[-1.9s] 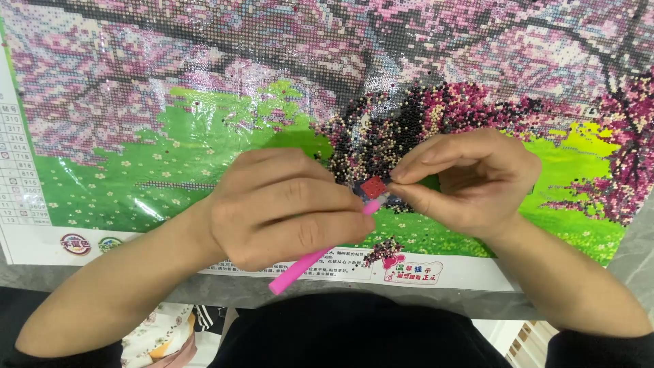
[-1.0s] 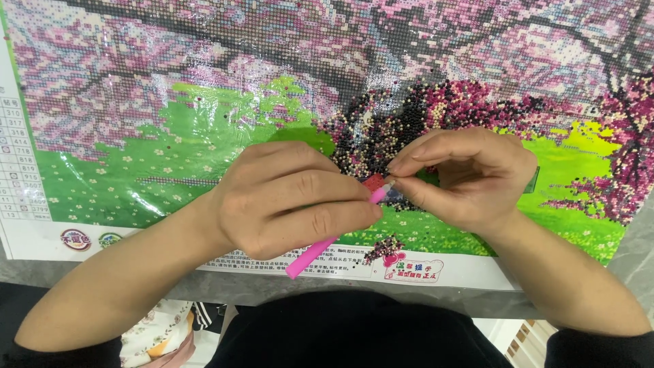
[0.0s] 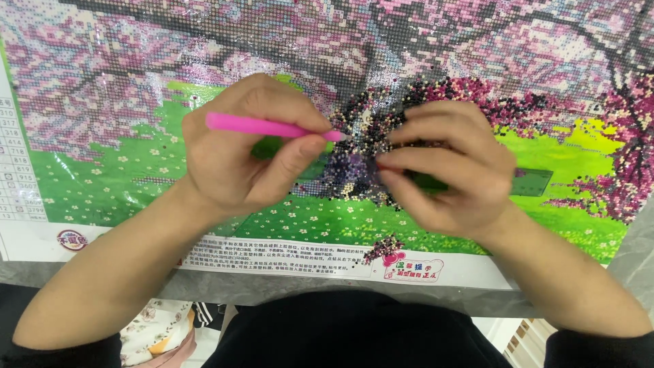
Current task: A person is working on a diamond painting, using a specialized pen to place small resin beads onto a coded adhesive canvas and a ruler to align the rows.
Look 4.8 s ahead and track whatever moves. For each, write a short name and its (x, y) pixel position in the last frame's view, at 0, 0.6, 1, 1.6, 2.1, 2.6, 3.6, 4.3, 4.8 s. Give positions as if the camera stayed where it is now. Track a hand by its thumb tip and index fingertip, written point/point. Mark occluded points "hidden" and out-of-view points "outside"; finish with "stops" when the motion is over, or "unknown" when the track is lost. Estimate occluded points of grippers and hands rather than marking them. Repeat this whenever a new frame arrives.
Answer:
pink diamond painting pen: (276, 128) (297, 125) (301, 127) (303, 128) (304, 115) (321, 128) (301, 109) stops
green transparent ruler: (405, 175) (405, 175) (405, 175) (400, 174) (403, 179) (404, 179) (404, 179) (400, 182) (399, 188)
left hand: (327, 138)/(325, 126) (338, 135)/(332, 128) (342, 140)/(335, 130) (344, 142)/(335, 130) (340, 132)/(334, 121) (351, 136)/(337, 130) (336, 123)/(332, 115) (338, 124)/(332, 116) (339, 127)/(334, 117)
right hand: (381, 167)/(384, 161) (351, 197)/(352, 150) (353, 196)/(355, 147) (327, 229)/(319, 154) (331, 236)/(318, 153) (343, 201)/(366, 146) (337, 199)/(357, 145) (341, 229)/(334, 146) (336, 242)/(316, 160)

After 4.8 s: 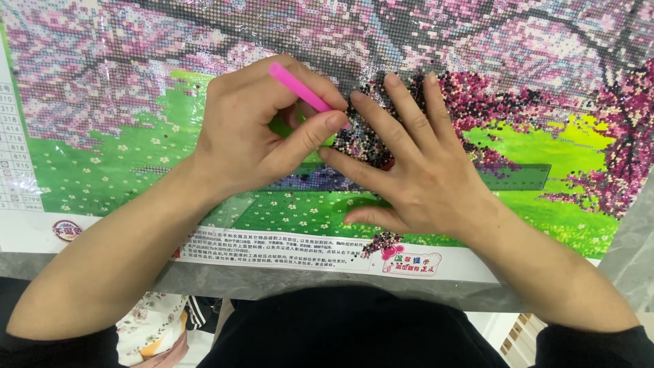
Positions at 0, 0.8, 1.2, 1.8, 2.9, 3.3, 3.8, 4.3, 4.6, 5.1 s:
pink diamond painting pen: (311, 98) (308, 85) (302, 83) (300, 84) (320, 140) stops
small red wax square: (388, 164) (383, 178) (384, 178) hidden hidden hidden hidden hidden hidden hidden
left hand: (345, 114)/(340, 104) (339, 111)/(335, 115) (333, 110)/(330, 111) (333, 112)/(327, 115) (356, 177)/(352, 163) (358, 182)/(354, 164) stops
right hand: (339, 232)/(320, 149) (346, 255)/(328, 182) (350, 253)/(351, 189) (353, 259)/(362, 202) (367, 197)/(365, 184) (367, 193)/(365, 183) stops

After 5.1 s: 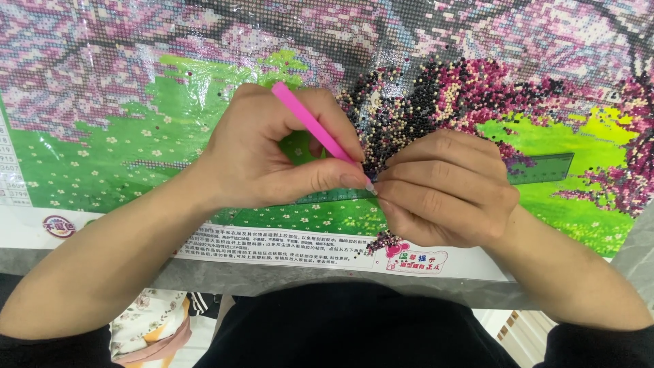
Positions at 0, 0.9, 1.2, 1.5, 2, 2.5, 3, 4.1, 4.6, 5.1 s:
pink diamond painting pen: (326, 140) (316, 165) (317, 165) (318, 164) (318, 163) (318, 156) (316, 157) (325, 156) (311, 130) (314, 129)
left hand: (365, 183)/(362, 161) (372, 198)/(361, 172) (373, 195)/(362, 170) (374, 194)/(360, 169) (373, 194)/(360, 166) (374, 187)/(361, 159) (376, 184)/(359, 163) (365, 163)/(340, 159) (362, 144)/(336, 141) (363, 145)/(340, 136)
right hand: (376, 194)/(376, 185) (388, 174)/(383, 176) (386, 175)/(382, 174) (386, 176)/(382, 174) (386, 173)/(382, 172) (383, 172)/(381, 169) (382, 168)/(379, 164) (366, 218)/(368, 205) (353, 207)/(352, 169) (346, 214)/(349, 165)

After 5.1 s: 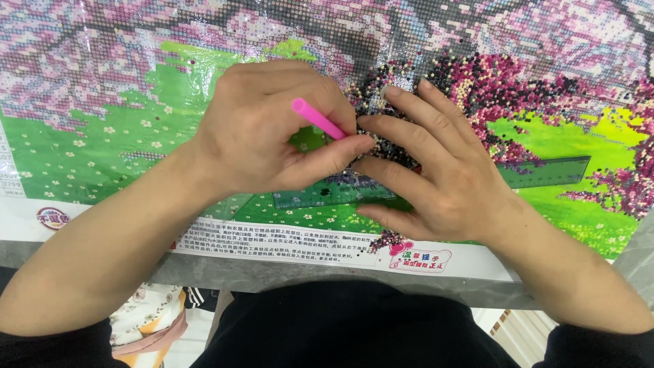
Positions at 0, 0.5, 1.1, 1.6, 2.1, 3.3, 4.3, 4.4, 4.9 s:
left hand: (375, 140)/(351, 131) (376, 142)/(351, 131) (377, 142)/(351, 134) (378, 145)/(351, 136) (372, 154)/(350, 145) (379, 138)/(356, 127) stops
right hand: (353, 212)/(358, 161) (352, 214)/(368, 168) (354, 217)/(359, 169) (356, 225)/(359, 188) (358, 220)/(365, 187) (367, 176)/(371, 147) (364, 181)/(369, 156) (365, 183)/(370, 157) (364, 182)/(369, 151)

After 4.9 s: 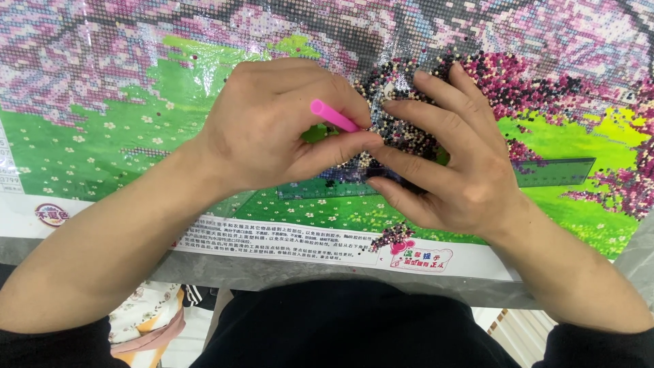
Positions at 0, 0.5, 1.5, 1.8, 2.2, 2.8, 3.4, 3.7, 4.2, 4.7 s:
pink diamond painting pen: (338, 120) (339, 120) (341, 122) (348, 130) (353, 129) (346, 116) (345, 110) (351, 117) (352, 111) (345, 105)
left hand: (385, 140)/(362, 123) (385, 141)/(361, 125) (387, 142)/(364, 125) (388, 150)/(368, 130) (390, 153)/(369, 131) (387, 148)/(374, 125) (387, 144)/(369, 125) (389, 146)/(371, 125) (389, 143)/(371, 121) (388, 139)/(370, 120)
right hand: (367, 180)/(372, 149) (364, 181)/(374, 144) (369, 172)/(378, 143) (370, 172)/(379, 149) stops

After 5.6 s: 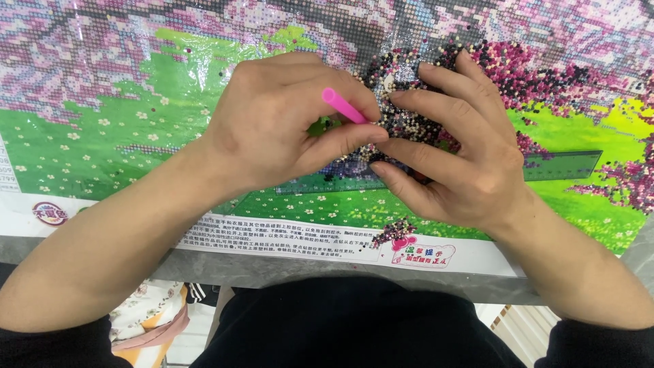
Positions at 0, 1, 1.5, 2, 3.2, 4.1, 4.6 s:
pink diamond painting pen: (347, 109) (347, 107) (340, 103) (337, 100) (337, 100) (319, 99) (314, 113)
left hand: (389, 136)/(373, 115) (389, 135)/(369, 116) (388, 130)/(370, 112) (387, 124)/(368, 111) (386, 127)/(367, 111) (372, 127)/(371, 126) (365, 146)/(372, 139)

